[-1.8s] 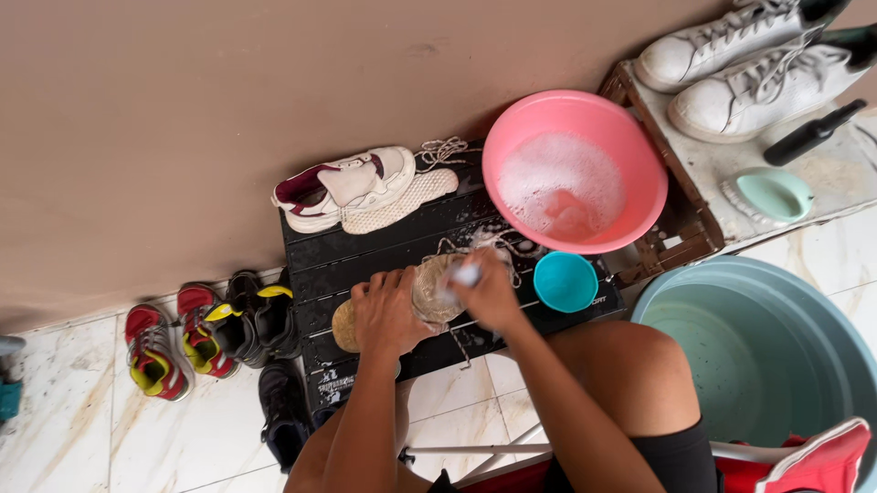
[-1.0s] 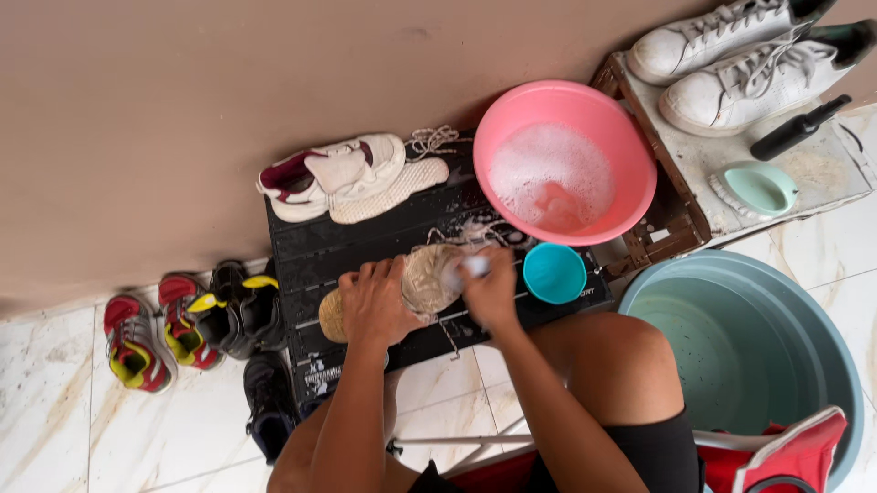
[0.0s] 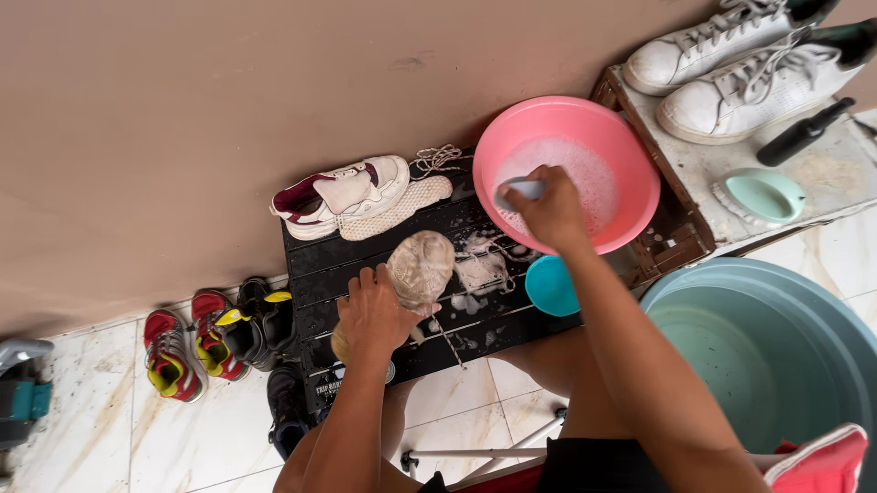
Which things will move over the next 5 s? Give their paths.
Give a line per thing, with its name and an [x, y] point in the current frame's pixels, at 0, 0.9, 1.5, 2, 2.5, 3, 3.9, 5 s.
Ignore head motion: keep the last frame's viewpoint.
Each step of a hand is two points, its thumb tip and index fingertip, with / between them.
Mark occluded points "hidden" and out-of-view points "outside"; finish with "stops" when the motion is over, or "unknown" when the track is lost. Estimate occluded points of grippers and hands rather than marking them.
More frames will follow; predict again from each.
dirty white sneaker with tan sole: [404, 285] [432, 290] [434, 314] [444, 293] [444, 296] [442, 299] [442, 295] [419, 293]
small pale blue scrub brush: [518, 192] [467, 245] [433, 275] [450, 249] [452, 256] [444, 272] [447, 272] [480, 303]
left hand: [434, 306]/[381, 268] [436, 332]/[399, 276] [457, 359]/[409, 293] [453, 354]/[418, 292] [452, 357]/[418, 293] [456, 357]/[416, 294] [450, 360]/[413, 298] [412, 351]/[390, 283]
right hand: [505, 195]/[526, 186] [457, 262]/[469, 231] [421, 286]/[427, 262] [442, 263]/[451, 240] [447, 269]/[452, 245] [436, 289]/[439, 267] [442, 284]/[442, 267] [524, 298]/[544, 258]

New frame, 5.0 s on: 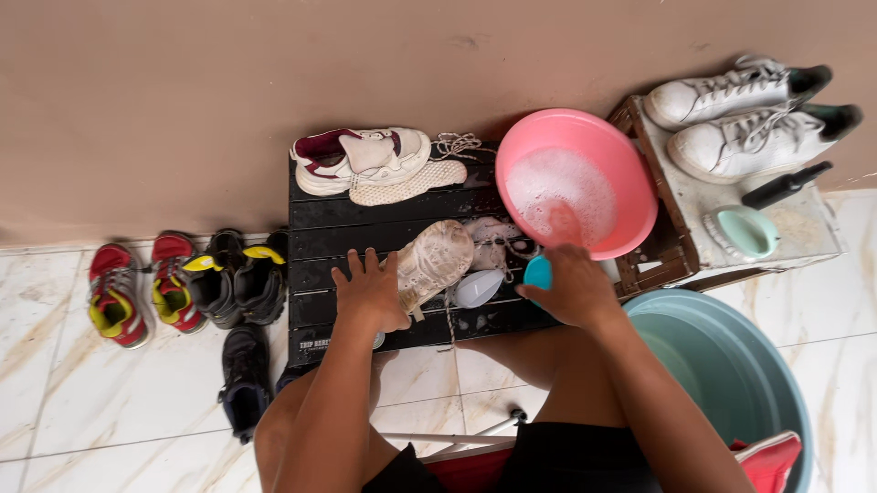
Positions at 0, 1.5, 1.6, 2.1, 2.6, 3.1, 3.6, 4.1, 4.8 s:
dirty white sneaker with tan sole: [418, 270] [412, 274] [414, 275] [415, 276] [419, 275] [413, 277] [406, 277] [431, 272] [442, 257]
small pale blue scrub brush: [478, 288] [478, 288] [478, 288] [478, 288] [478, 288] [478, 288] [475, 294] [547, 217] [431, 278]
small teal plastic cup: [540, 274] [510, 260] [527, 265] [544, 283] [517, 268] [549, 284] [562, 284] stops
left hand: [402, 324]/[390, 255] [394, 312]/[398, 257] [394, 311]/[397, 255] [391, 313]/[396, 253] [400, 309]/[397, 253] [395, 316]/[391, 250] [372, 324]/[370, 249] [409, 317]/[396, 245] [420, 317]/[407, 256]
right hand: [523, 291]/[545, 259] [506, 291]/[527, 233] [522, 298]/[545, 240] [536, 315]/[558, 254] [511, 302]/[533, 242] [547, 316]/[556, 248] [497, 293]/[480, 280] [554, 225]/[556, 210] [426, 303]/[425, 265]

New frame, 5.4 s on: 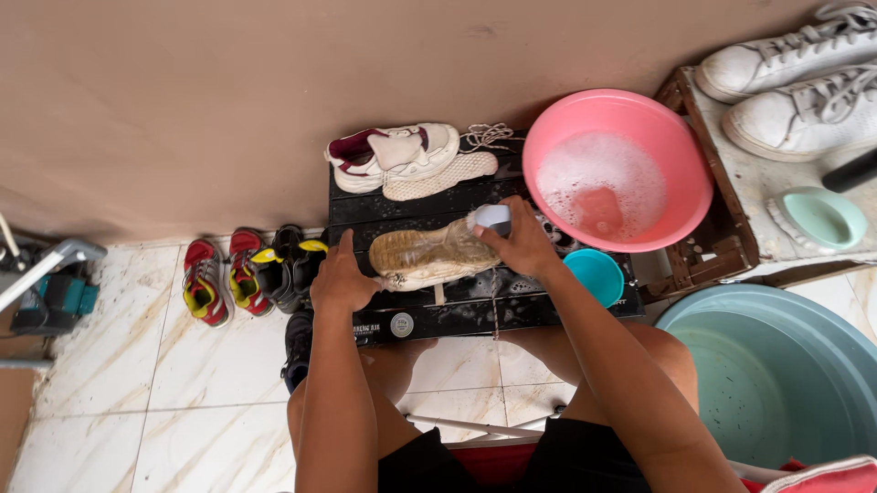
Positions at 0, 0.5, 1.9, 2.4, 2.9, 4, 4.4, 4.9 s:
dirty white sneaker with tan sole: [436, 256] [438, 254] [459, 285] [458, 283] [459, 286] [458, 283] [457, 281] [454, 290]
small pale blue scrub brush: [492, 218] [494, 220] [500, 249] [500, 249] [500, 249] [500, 249] [500, 249] [493, 247]
small teal plastic cup: [593, 278] [593, 278] [577, 276] [551, 270] [440, 229] [549, 278] [578, 269] [594, 275]
left hand: [384, 287]/[347, 231] [391, 298]/[363, 246] [423, 231]/[415, 234] [413, 228]/[408, 236] [418, 237]/[419, 235] [431, 231]/[409, 236] [409, 219]/[400, 226] [433, 227]/[409, 230]
right hand: [473, 231]/[499, 210] [477, 226]/[500, 214] [566, 309]/[606, 264] [542, 301]/[569, 238] [437, 262]/[455, 193] [550, 317]/[554, 248] [573, 304]/[587, 234] [505, 270]/[499, 226]

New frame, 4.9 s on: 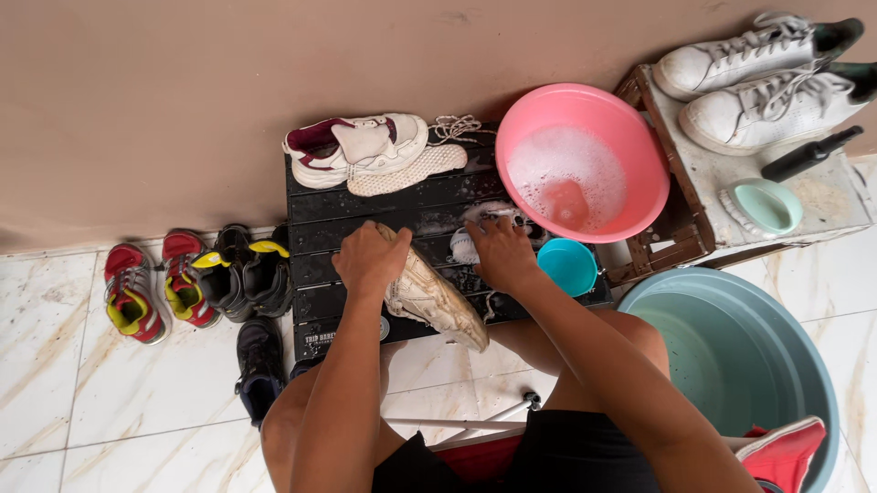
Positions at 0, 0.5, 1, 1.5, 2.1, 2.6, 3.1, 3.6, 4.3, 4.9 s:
dirty white sneaker with tan sole: [428, 290] [425, 270] [428, 289] [425, 267] [435, 279] [438, 283] [451, 277] [427, 295] [430, 264] [444, 267]
small pale blue scrub brush: [466, 245] [472, 233] [459, 251] [473, 243] [459, 251] [447, 279] [471, 247] [458, 256] [533, 193] [473, 240]
left hand: [404, 227]/[377, 229] [362, 209]/[365, 201] [393, 270]/[394, 226] [417, 294]/[372, 244] [441, 315]/[389, 271] [451, 327]/[407, 290] [450, 328]/[410, 289] [378, 310]/[374, 237] [447, 288]/[403, 251] [473, 296]/[418, 270]
right hand: [477, 267]/[470, 223] [464, 258]/[488, 220] [442, 265]/[464, 230] [454, 246]/[475, 216] [451, 264]/[458, 230] [431, 288]/[433, 265] [455, 250]/[458, 231] [440, 252]/[450, 231] [513, 197]/[536, 175] [458, 262]/[468, 225]

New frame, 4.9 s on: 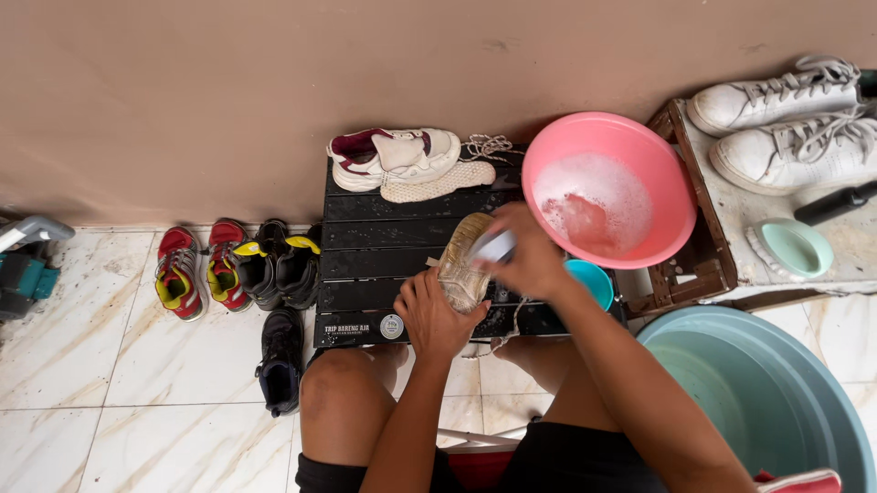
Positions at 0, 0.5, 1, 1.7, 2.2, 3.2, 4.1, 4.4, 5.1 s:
small pale blue scrub brush: [492, 246] [481, 233] [479, 233] [454, 285] [474, 245] [484, 244] [490, 224] [486, 233] [455, 288]
right hand: [477, 267]/[489, 232] [463, 246]/[476, 225] [466, 245]/[476, 225] [442, 301]/[443, 276] [459, 253]/[469, 243] [471, 257]/[478, 239] [475, 231]/[490, 216] [470, 239]/[487, 226] [444, 305]/[449, 288]

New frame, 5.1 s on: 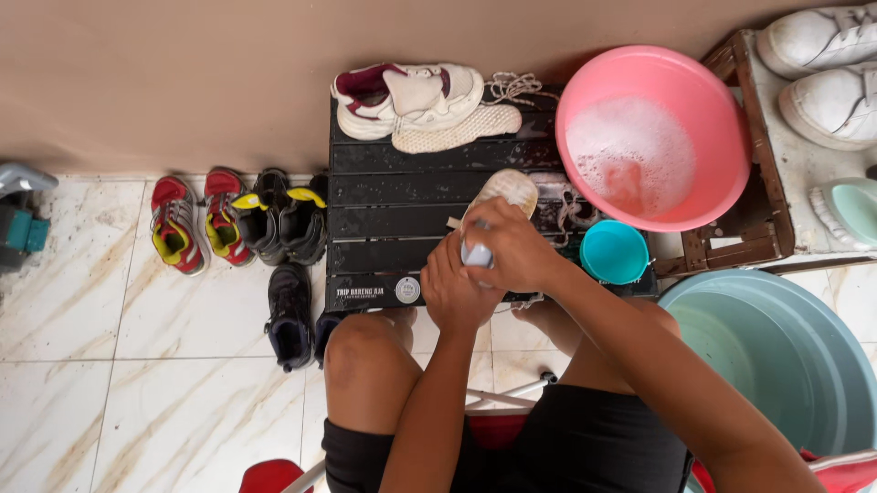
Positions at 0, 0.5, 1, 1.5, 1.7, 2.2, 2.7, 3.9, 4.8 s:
small pale blue scrub brush: [477, 251] [483, 235] [509, 191] [513, 178] [483, 216] [481, 253] [480, 221] [522, 216] [515, 231]
right hand: [464, 269]/[470, 251] [475, 242]/[482, 229] [488, 200]/[508, 187] [495, 185]/[512, 174] [470, 238]/[475, 220] [461, 272]/[474, 255] [466, 243]/[474, 221] [499, 233]/[516, 213] [501, 240]/[510, 229]

